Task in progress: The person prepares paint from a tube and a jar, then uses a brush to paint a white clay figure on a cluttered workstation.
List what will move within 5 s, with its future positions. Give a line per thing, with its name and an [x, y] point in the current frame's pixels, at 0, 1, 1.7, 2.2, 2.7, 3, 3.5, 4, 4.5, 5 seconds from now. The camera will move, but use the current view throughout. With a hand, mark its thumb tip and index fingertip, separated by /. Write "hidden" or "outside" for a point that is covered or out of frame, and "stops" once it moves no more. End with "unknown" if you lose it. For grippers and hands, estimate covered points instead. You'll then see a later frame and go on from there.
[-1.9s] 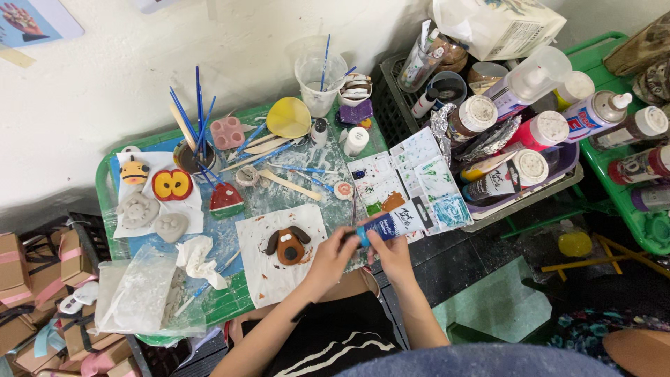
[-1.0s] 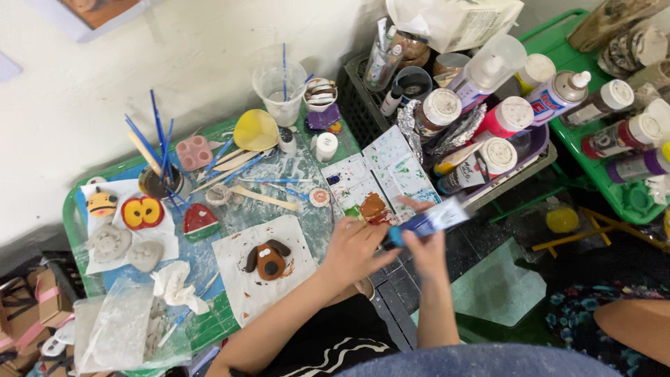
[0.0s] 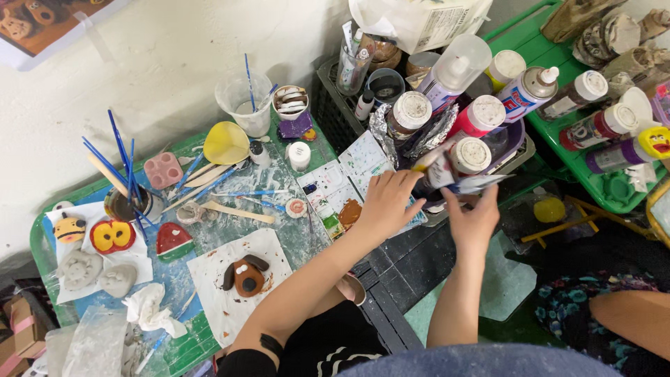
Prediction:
blue paint tube: [467, 185] [419, 155] stops
red paint jar: [452, 165] [519, 201] [274, 310] [255, 301] [197, 339] [229, 322] [238, 318] [213, 322] [213, 321] [189, 343]
white jar lid with red inside: [471, 155] [543, 228] [281, 294] [257, 283] [214, 308] [236, 301] [246, 297] [215, 303] [211, 318] [188, 340]
blue and white paintbrush: [264, 202] [264, 202] [264, 202] [264, 202] [264, 202] [264, 202] [264, 202] [264, 202] [266, 191] [254, 228]
yellow paint tube: [430, 159] [380, 142] stops
left hand: [421, 202]/[418, 173] [394, 214]/[385, 177] [286, 344]/[286, 297] [264, 334]/[239, 299] [196, 354]/[231, 323] [236, 359]/[217, 317] [253, 346]/[236, 298] [234, 337]/[204, 302] [234, 318]/[191, 304] [164, 330]/[129, 319]
right hand: [443, 190]/[472, 180] [506, 213]/[575, 220] [274, 307]/[264, 274] [248, 296]/[248, 276] [220, 329]/[192, 306] [236, 321]/[224, 292] [257, 341]/[222, 291] [267, 209]/[261, 197] [264, 189]/[261, 184] [254, 233]/[252, 226]

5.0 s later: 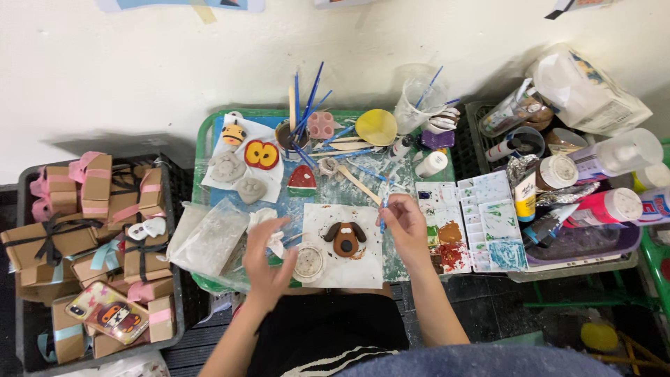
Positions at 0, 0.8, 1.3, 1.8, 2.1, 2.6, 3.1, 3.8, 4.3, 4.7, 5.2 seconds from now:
red paint jar: [307, 266] [307, 266] [303, 268] [314, 278] [306, 258] [300, 235] [310, 230] [317, 239] stops
white jar lid with red inside: [307, 263] [307, 263] [303, 265] [334, 271] [370, 189] [375, 197] stops
blue and white paintbrush: [384, 207] [352, 206] [307, 257] [340, 256] [381, 190] [410, 195] [409, 271] [350, 260] [363, 256] [376, 242] [382, 235]
left hand: [296, 244]/[282, 221] [335, 188]/[342, 190] [306, 290]/[285, 236] [311, 302]/[322, 269] [318, 290]/[321, 250] [313, 246]/[293, 212] [322, 238]/[304, 205] [319, 236]/[310, 209] [318, 236]/[309, 209] [322, 240]/[309, 209] [326, 242]/[311, 210]
right hand: [384, 211]/[386, 206] [354, 217]/[356, 208] [298, 284]/[310, 241] [343, 295]/[321, 254] [356, 204]/[366, 177] [390, 199]/[408, 180] [384, 262]/[379, 252] [340, 254]/[340, 250] [349, 254]/[351, 250] [373, 244]/[376, 238] [381, 236]/[380, 231]

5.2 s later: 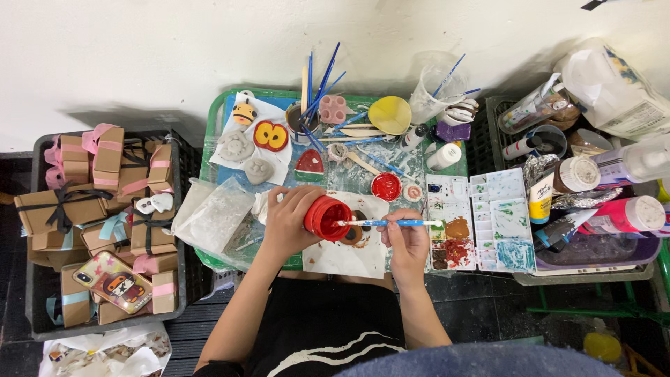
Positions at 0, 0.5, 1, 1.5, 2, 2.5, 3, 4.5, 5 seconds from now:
red paint jar: [328, 218] [332, 220] [324, 224] [316, 235] [313, 232] stops
blue and white paintbrush: [392, 223] [382, 229] [431, 223] [467, 206] [471, 209] [469, 210] stops
left hand: [335, 226]/[322, 193] [332, 220]/[329, 191] [335, 235]/[324, 203] [335, 241]/[319, 213] stops
right hand: [390, 224]/[390, 219] [378, 230]/[379, 225] [432, 221]/[431, 223] [464, 204]/[464, 201] stops

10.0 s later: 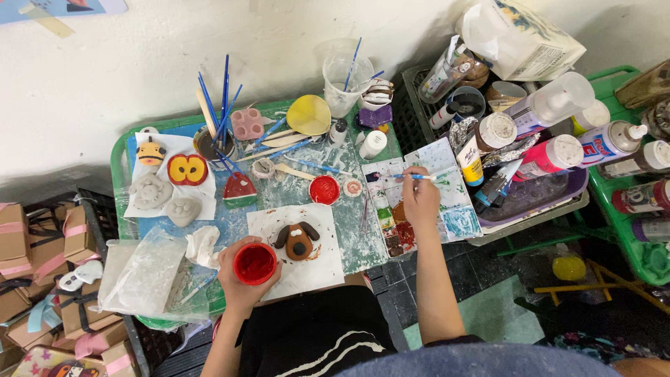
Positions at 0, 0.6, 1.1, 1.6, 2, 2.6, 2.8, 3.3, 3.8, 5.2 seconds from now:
blue and white paintbrush: [410, 176] [407, 179] [410, 178] [414, 179] [406, 180] [408, 181] [408, 184] [403, 182] [411, 179] [392, 215]
right hand: [406, 176]/[404, 173] [404, 178]/[403, 175] [407, 178]/[407, 176] [411, 177]/[409, 174] [405, 178]/[403, 175] [405, 182]/[405, 178] [404, 183]/[403, 180] [399, 183]/[397, 178] [409, 180]/[407, 177] [390, 212]/[386, 204]

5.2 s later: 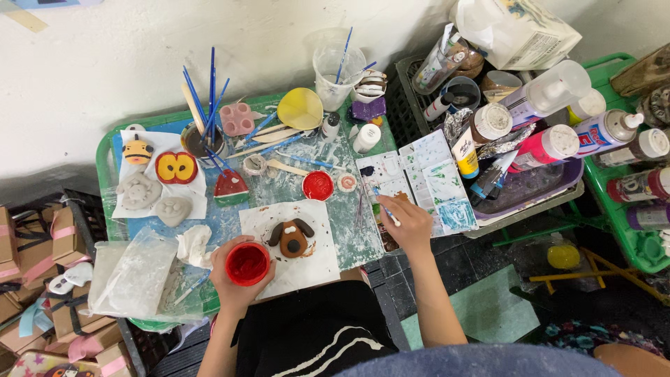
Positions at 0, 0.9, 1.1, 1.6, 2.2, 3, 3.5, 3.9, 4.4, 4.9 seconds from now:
red paint jar: [247, 263] [247, 263] [246, 263] [248, 264] [259, 258] [252, 279] [249, 287] stops
blue and white paintbrush: [386, 208] [396, 194] [398, 194] [403, 193] [382, 234] [356, 220] [294, 217] [276, 220] [273, 213] [268, 221]
crumpled white tissue: [194, 245] [194, 245] [194, 245] [194, 245] [194, 245] [194, 245] [202, 253] [205, 229] [212, 214] [219, 220]
left hand: [273, 261]/[247, 241] [272, 261]/[246, 241] [271, 262]/[246, 240] [272, 261]/[245, 241] [276, 252]/[251, 230] [283, 280]/[245, 256] [202, 256]/[179, 248] [207, 237]/[189, 229] [204, 236]/[200, 216] [209, 222]/[206, 215]
right hand: [384, 205]/[380, 197] [397, 193]/[394, 188] [400, 193]/[397, 188] [421, 195]/[411, 196] [394, 235]/[392, 231] [372, 220]/[364, 219] [311, 212]/[299, 213] [295, 217]/[286, 219] [290, 211]/[278, 212] [282, 222]/[271, 221]

